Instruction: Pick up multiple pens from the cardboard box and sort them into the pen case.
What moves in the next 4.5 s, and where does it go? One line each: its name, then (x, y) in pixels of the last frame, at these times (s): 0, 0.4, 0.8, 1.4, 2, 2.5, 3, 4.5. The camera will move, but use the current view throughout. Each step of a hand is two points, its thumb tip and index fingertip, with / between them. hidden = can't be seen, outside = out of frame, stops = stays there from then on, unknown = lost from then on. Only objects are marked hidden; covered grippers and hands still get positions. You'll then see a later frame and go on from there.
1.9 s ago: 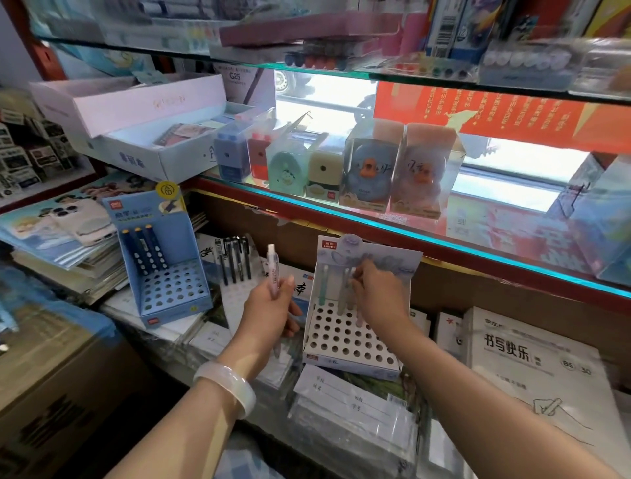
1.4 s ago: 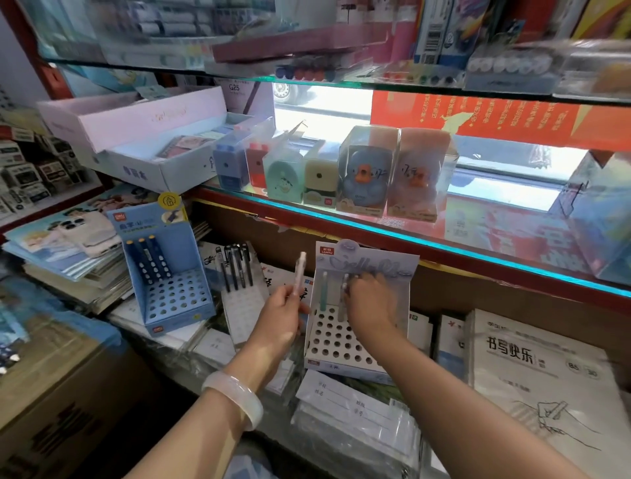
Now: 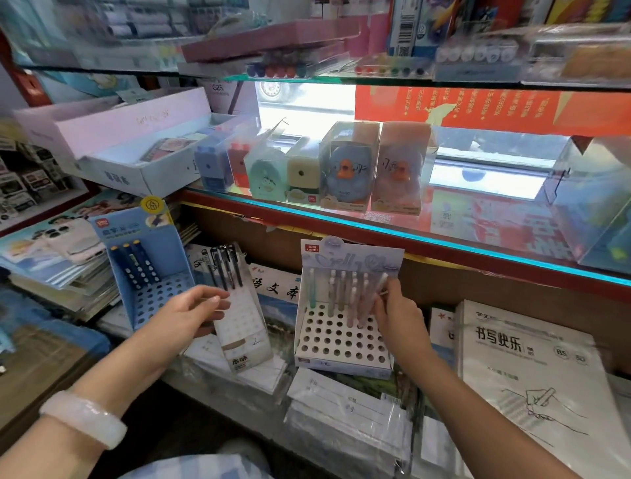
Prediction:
pale pink pen: (374, 299) (363, 312) (345, 307) hidden hidden hidden hidden hidden
left hand: (218, 294)/(233, 295) (202, 306)/(217, 307) (110, 323)/(132, 321) outside outside outside outside outside
right hand: (374, 292)/(375, 289) (366, 309)/(363, 310) (342, 299)/(344, 297) outside outside outside outside outside

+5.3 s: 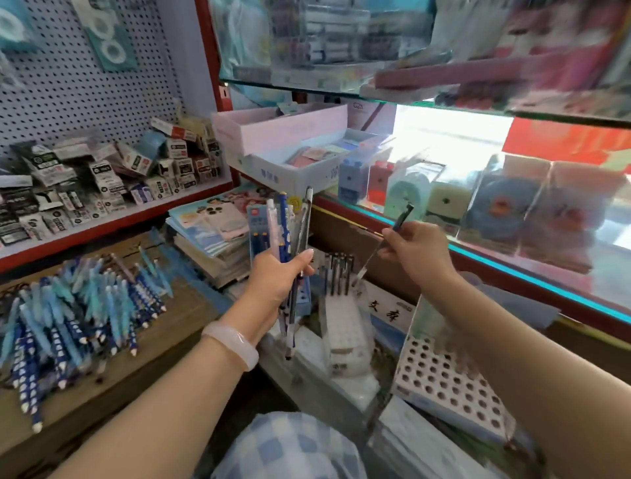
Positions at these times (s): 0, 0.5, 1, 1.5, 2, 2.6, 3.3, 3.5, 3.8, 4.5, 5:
bunch of black, blue and pastel pens: (289, 267) (265, 276) (275, 277) (278, 281) (285, 291) (269, 285) (279, 284) (283, 286) stops
black gel pen: (383, 244) (342, 271) (340, 271) (333, 268) hidden hidden hidden hidden hidden hidden hidden
black gel pen: hidden hidden hidden hidden (316, 253) (342, 269) (339, 276) hidden hidden hidden hidden
black gel pen: hidden hidden hidden hidden hidden hidden hidden (288, 298) (294, 299) (349, 270) (344, 274)
left hand: (310, 249)/(311, 268) (285, 264)/(281, 260) (295, 269)/(294, 271) (300, 274)/(297, 276) (309, 278)/(306, 282) (291, 263)/(285, 271) (299, 264)/(295, 270) (304, 264)/(301, 270) (308, 262)/(309, 266) (300, 259)/(301, 270) (303, 259)/(305, 272)
right hand: (384, 228)/(382, 231) (339, 267)/(338, 274) (331, 273)/(331, 280) (329, 263)/(326, 270) (324, 229)/(316, 234) (343, 258)/(347, 257) (338, 273)/(344, 271) (318, 250)/(314, 253) (300, 258)/(295, 265) (353, 247)/(355, 246) (347, 260)/(351, 261)

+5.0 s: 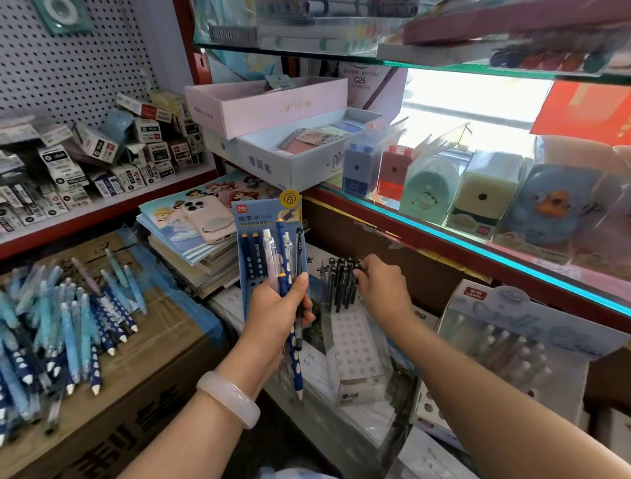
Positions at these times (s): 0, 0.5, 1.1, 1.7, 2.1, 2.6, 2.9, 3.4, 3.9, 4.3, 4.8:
bunch of black, blue and pastel pens: (285, 301) (289, 303) (297, 323) (277, 311) (280, 311) (287, 314) (290, 316) (230, 309) (193, 289) (197, 287) (202, 287)
black gel pen: hidden hidden (346, 287) (368, 276) (366, 278) (359, 285) hidden hidden hidden hidden hidden
blue pencil with white dots: hidden hidden hidden hidden hidden hidden hidden (277, 271) (276, 240) (276, 241) (275, 252)
blue pencil with white dots: hidden hidden hidden hidden hidden hidden hidden (243, 349) (206, 324) (210, 324) (213, 324)
left hand: (304, 271)/(308, 289) (311, 279)/(313, 298) (324, 295)/(326, 304) (299, 283)/(300, 295) (301, 283)/(302, 293) (296, 271)/(310, 299) (306, 277)/(312, 302) (238, 271)/(248, 284) (199, 258)/(209, 274) (205, 255)/(216, 278) (209, 254)/(217, 277)
right hand: (355, 266)/(359, 267) (355, 275)/(360, 267) (358, 254)/(355, 253) (369, 260)/(371, 256) (367, 263)/(369, 260) (356, 277)/(363, 271) (327, 256)/(326, 264) (290, 240)/(284, 252) (281, 224)/(279, 229) (281, 228)/(282, 236) (278, 246)/(283, 258)

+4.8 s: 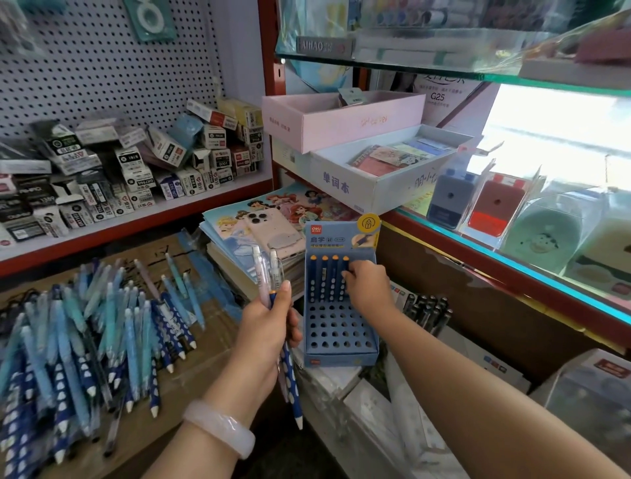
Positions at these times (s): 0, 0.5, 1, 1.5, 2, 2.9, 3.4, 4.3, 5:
bunch of black, blue and pastel pens: (276, 316) (272, 304) (252, 312) (257, 304) (259, 303) (273, 306) (334, 305) (557, 448) (536, 431)
blue pencil with white dots: (286, 360) (296, 336) (364, 273) (364, 262) (351, 273) (355, 279) (368, 287) (406, 313) (406, 313)
translucent pastel pen: hidden hidden hidden hidden hidden hidden (362, 294) outside outside
pale pink pen: hidden hidden hidden hidden hidden hidden hidden (582, 439) (556, 425)
pale pink pen: hidden hidden hidden hidden hidden hidden hidden (556, 420) (534, 408)
left hand: (285, 280)/(293, 307) (269, 258)/(286, 281) (250, 274)/(266, 295) (259, 270)/(275, 286) (262, 269)/(278, 285) (277, 272)/(290, 282) (358, 281)/(371, 289) (586, 437)/(601, 441) (562, 426)/(577, 430)
right hand: (346, 271)/(350, 285) (282, 329)/(294, 335) (359, 277)/(362, 274) (362, 260)/(360, 260) (353, 274)/(354, 268) (354, 274)/(361, 281) (367, 253)/(364, 262) outside outside

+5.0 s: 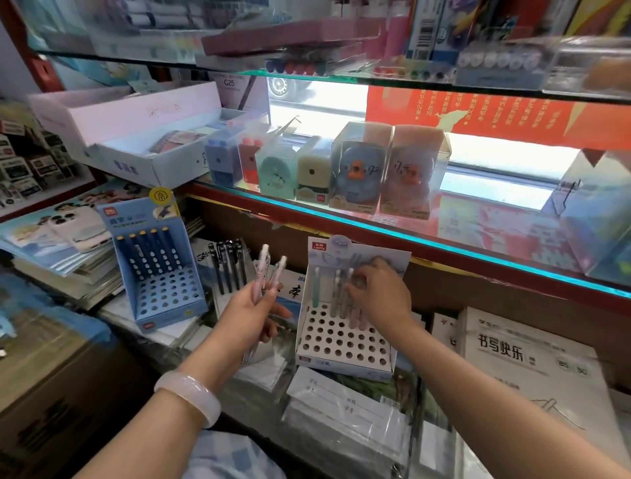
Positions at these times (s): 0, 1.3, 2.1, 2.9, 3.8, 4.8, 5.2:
pale pink pen: (273, 286) (336, 284) (358, 311) hidden hidden hidden hidden
pale pink pen: (259, 281) (266, 290) (267, 294) (297, 299) (372, 309) hidden hidden
left hand: (276, 286)/(285, 285) (282, 290)/(293, 300) (281, 291)/(290, 307) (305, 311)/(308, 330) (298, 327)/(297, 302) (217, 297)/(228, 278) outside
right hand: (345, 277)/(350, 271) (344, 246)/(339, 249) (362, 293)/(363, 295) (297, 283)/(294, 288) (377, 292)/(379, 290) (294, 252)/(303, 247) (27, 308)/(52, 294)

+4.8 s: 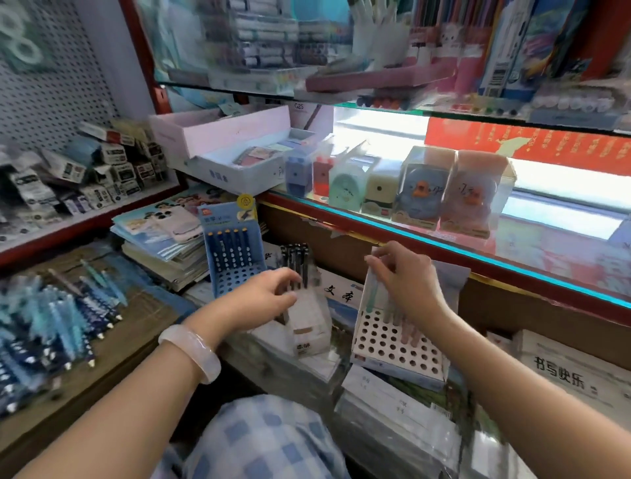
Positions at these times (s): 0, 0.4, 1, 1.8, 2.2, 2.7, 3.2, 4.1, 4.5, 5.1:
bunch of black and blue pens: hidden hidden outside outside outside outside (82, 277) (269, 273) (244, 272) (243, 270)
black gel pen: hidden hidden hidden hidden hidden hidden hidden (308, 231) (302, 254) (288, 270)
left hand: (300, 288)/(307, 274) (129, 307)/(132, 288) outside outside outside outside (111, 261)/(105, 268) (280, 254)/(277, 262) (255, 256)/(257, 265) (255, 257)/(257, 266)
right hand: (366, 256)/(372, 253) (159, 281)/(171, 273) (27, 307)/(37, 301) (65, 290)/(61, 296) (78, 287)/(74, 295) (77, 280)/(71, 288) (131, 233)/(124, 239) (313, 211)/(309, 216) (301, 245)/(305, 246) (286, 271)/(291, 271)

